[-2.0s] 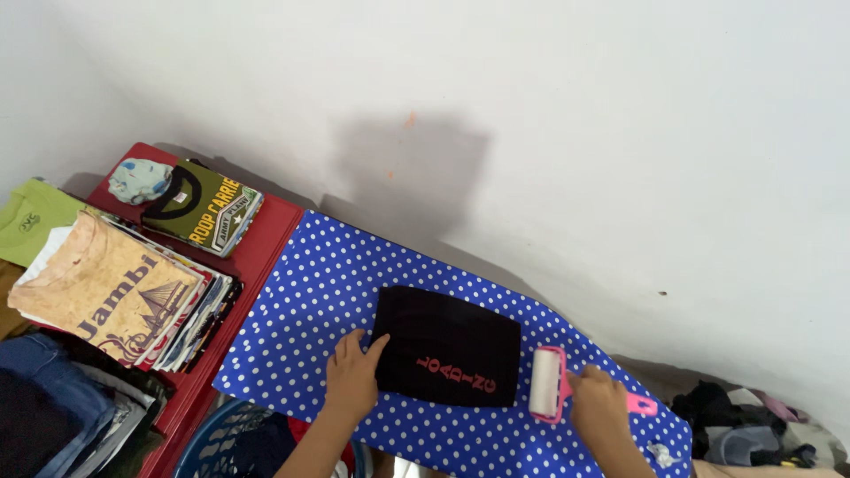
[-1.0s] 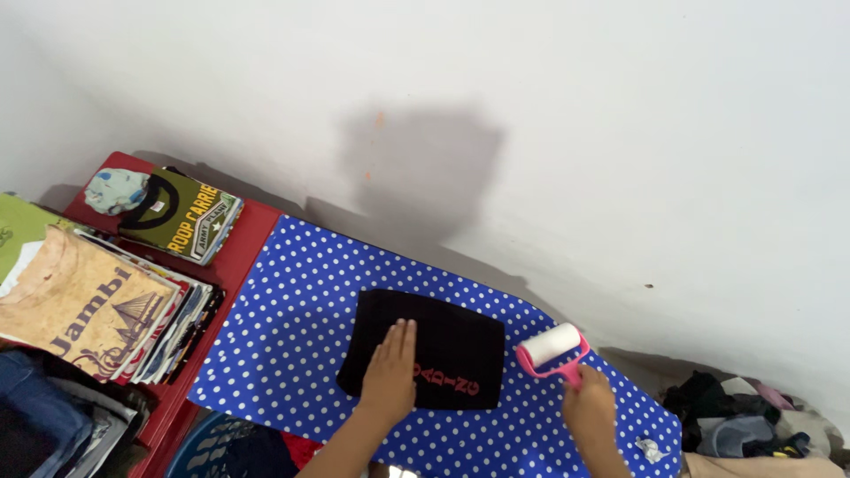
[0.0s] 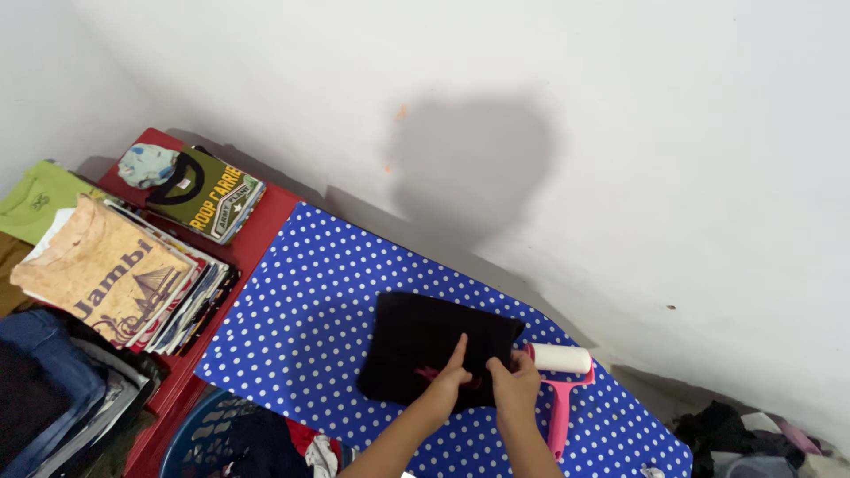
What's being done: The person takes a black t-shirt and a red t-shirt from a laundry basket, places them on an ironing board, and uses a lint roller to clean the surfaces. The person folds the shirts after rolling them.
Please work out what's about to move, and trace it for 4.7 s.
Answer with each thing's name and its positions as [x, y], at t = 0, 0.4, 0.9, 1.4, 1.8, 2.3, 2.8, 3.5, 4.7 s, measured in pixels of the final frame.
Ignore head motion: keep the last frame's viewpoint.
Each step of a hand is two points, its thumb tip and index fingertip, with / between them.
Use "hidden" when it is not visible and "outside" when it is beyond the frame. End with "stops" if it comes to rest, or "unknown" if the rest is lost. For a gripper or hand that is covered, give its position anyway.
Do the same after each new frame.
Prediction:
black t-shirt with red print: [436, 347] [413, 343] [394, 354] [426, 377] [344, 448] outside outside outside hidden
red Batman t-shirt: [300, 437] [300, 437] [300, 437] [300, 437] [300, 437] [300, 437] [300, 437] hidden [305, 413]
left hand: [470, 371]/[467, 334] [416, 346]/[417, 334] [418, 369]/[426, 327] [441, 382]/[413, 342] [395, 393]/[381, 383] [256, 456]/[239, 437] [80, 476]/[38, 452] outside [268, 437]/[270, 425]
right hand: [491, 360]/[495, 355] [417, 374]/[418, 362] [445, 363]/[457, 325] [493, 367]/[516, 359] [431, 391]/[435, 361] [299, 439]/[281, 396] [140, 421]/[98, 389] outside [323, 424]/[321, 412]

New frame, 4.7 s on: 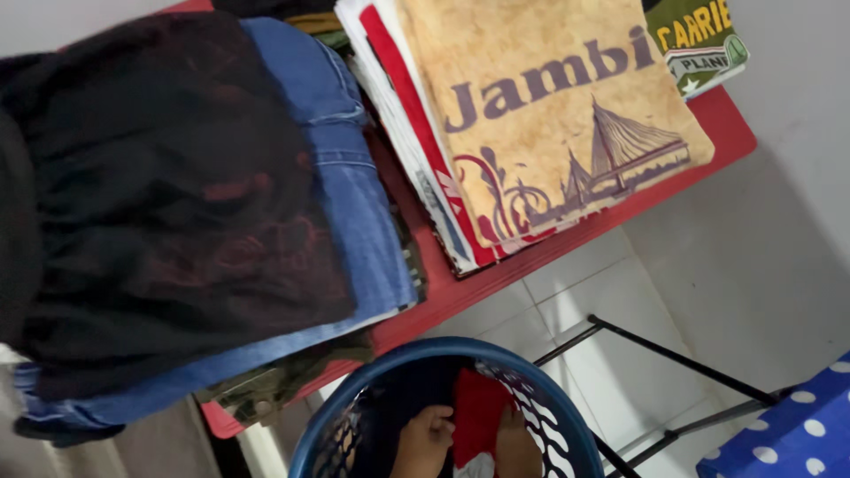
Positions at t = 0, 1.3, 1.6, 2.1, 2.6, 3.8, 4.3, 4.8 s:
red Batman t-shirt: [478, 412] outside outside hidden outside outside outside outside
left hand: [446, 428]/[449, 411] outside unknown
right hand: [505, 447]/[502, 427] outside unknown

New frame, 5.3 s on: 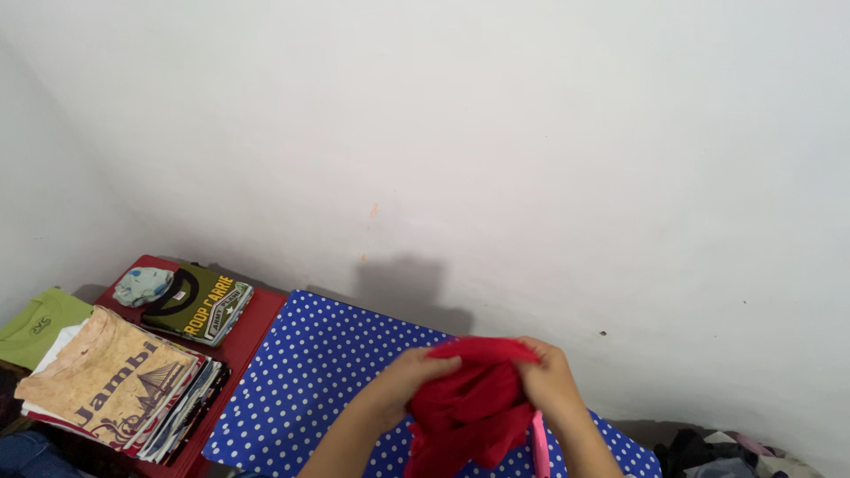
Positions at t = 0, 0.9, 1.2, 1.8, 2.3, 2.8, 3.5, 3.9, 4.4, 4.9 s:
red Batman t-shirt: [467, 402] [461, 400] [458, 393] [427, 401] [465, 399] [458, 394] [462, 367] [449, 382] [472, 394] [452, 390]
left hand: [453, 365]/[465, 362] [442, 356]/[455, 341] [428, 382]/[437, 352] [452, 363]/[442, 356] [429, 340]/[448, 342] [429, 326]/[469, 343] [413, 361]/[418, 352] [427, 320]/[453, 330] [552, 417]/[557, 432] [358, 337]/[369, 353]
right hand: [510, 351]/[497, 349] [485, 343]/[486, 333] [509, 317]/[505, 311] [446, 377]/[448, 345] [473, 372]/[464, 364] [478, 351]/[473, 346] [575, 289]/[561, 299] [553, 312]/[532, 325] [466, 358]/[441, 366] [570, 350]/[549, 357]

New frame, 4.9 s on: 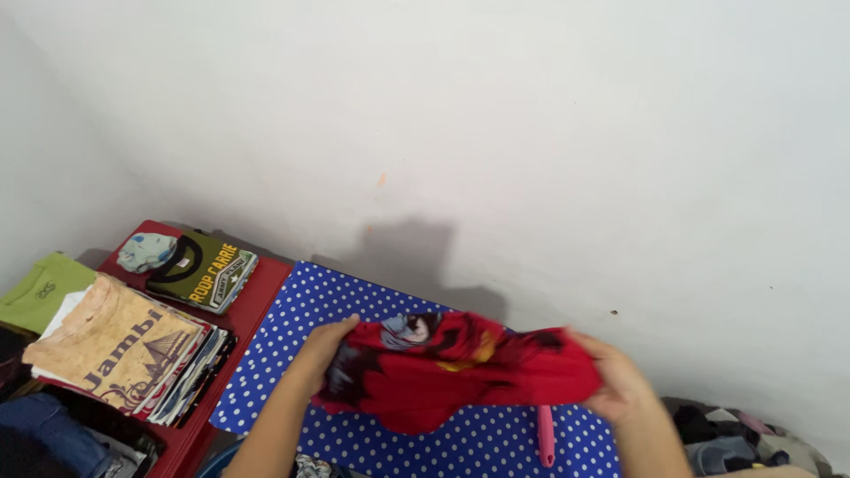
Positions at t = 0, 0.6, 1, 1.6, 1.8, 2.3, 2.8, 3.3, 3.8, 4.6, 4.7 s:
red Batman t-shirt: [452, 369] [506, 361] [458, 382] [433, 383] [440, 382] [444, 368] [444, 372] [447, 362] [451, 368] [481, 299] [482, 275]
left hand: [357, 316]/[368, 332] [316, 294]/[341, 253] [355, 309]/[361, 269] [339, 382]/[299, 383] [336, 378]/[328, 389] [255, 274]/[281, 271] [347, 346]/[316, 345] [364, 330]/[362, 335] [353, 344]/[360, 358] [338, 233]/[356, 233] [320, 229]/[335, 228]
right hand: [570, 331]/[548, 337] [742, 343]/[714, 335] [623, 347]/[606, 340] [519, 417]/[531, 410] [568, 379]/[545, 377] [687, 359]/[657, 330] [517, 405]/[526, 416] [504, 406]/[505, 407] [567, 405]/[563, 407] [650, 303]/[643, 297] [669, 301]/[664, 296]

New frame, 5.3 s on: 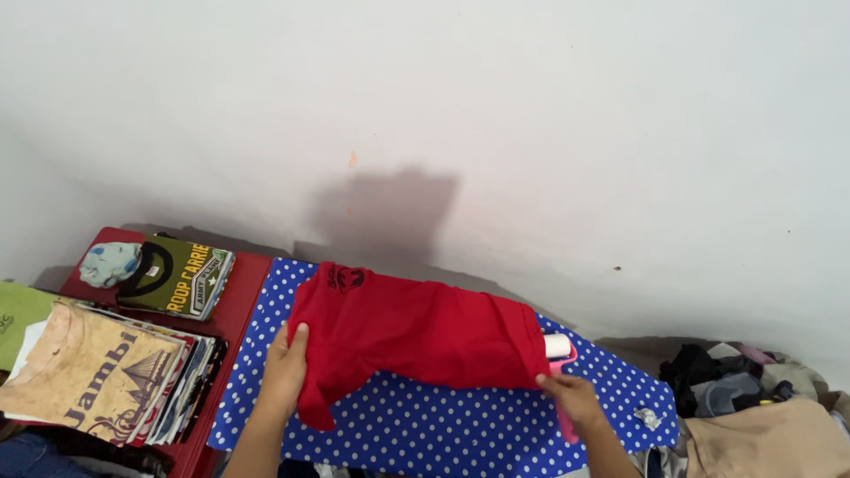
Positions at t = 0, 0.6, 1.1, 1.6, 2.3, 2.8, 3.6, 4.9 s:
pink lint roller: [559, 360] [610, 424] [502, 354] [390, 339] [242, 401] [396, 411] [354, 427] [498, 425]
red Batman t-shirt: [422, 332] [425, 366] [417, 362] [406, 359] [410, 359] [404, 362] [409, 365] [411, 372]
left hand: [302, 326]/[309, 317] [289, 417]/[275, 412] [286, 340]/[280, 342] [278, 360]/[270, 367] [271, 427]/[255, 415] [270, 425]/[269, 410] [336, 463]/[339, 460] [395, 469]/[404, 434]
right hand: [539, 381]/[541, 381] [587, 425]/[600, 421] [505, 423]/[516, 388] [472, 392]/[481, 365] [316, 407]/[308, 381] [462, 409]/[455, 391] [396, 424]/[382, 406] [524, 431]/[506, 416]

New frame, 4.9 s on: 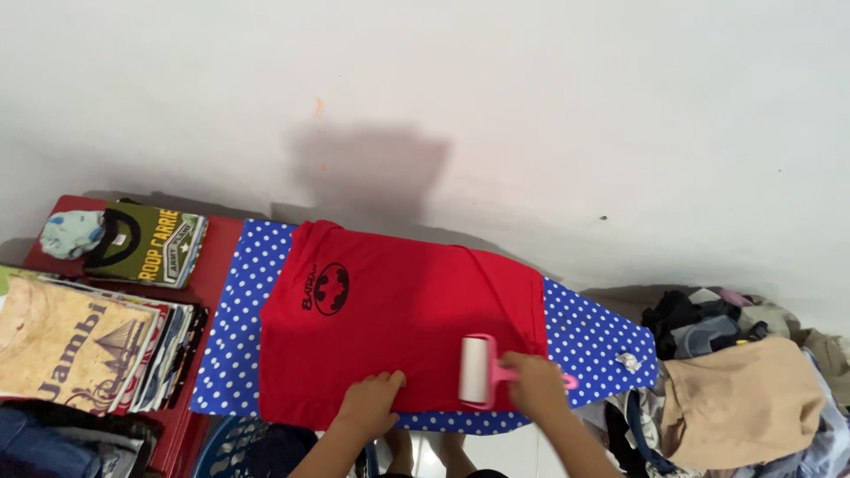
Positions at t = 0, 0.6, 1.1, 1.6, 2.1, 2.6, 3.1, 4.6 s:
pink lint roller: [491, 372] [580, 341] [582, 333] [582, 333] [587, 332] [423, 326] [287, 297] [490, 337]
left hand: [392, 418]/[399, 385] [336, 352]/[324, 332] [274, 340]/[259, 349] [258, 382]/[239, 389] [294, 292]/[277, 289] [268, 289]/[254, 288] [255, 327]/[244, 313] [339, 346]/[333, 311]
right hand: [518, 377]/[501, 364] [569, 369]/[592, 354] [533, 378]/[549, 370] [538, 427]/[555, 413] [576, 352]/[592, 353] [449, 341]/[444, 322] [316, 308]/[305, 291] [516, 346]/[505, 324]

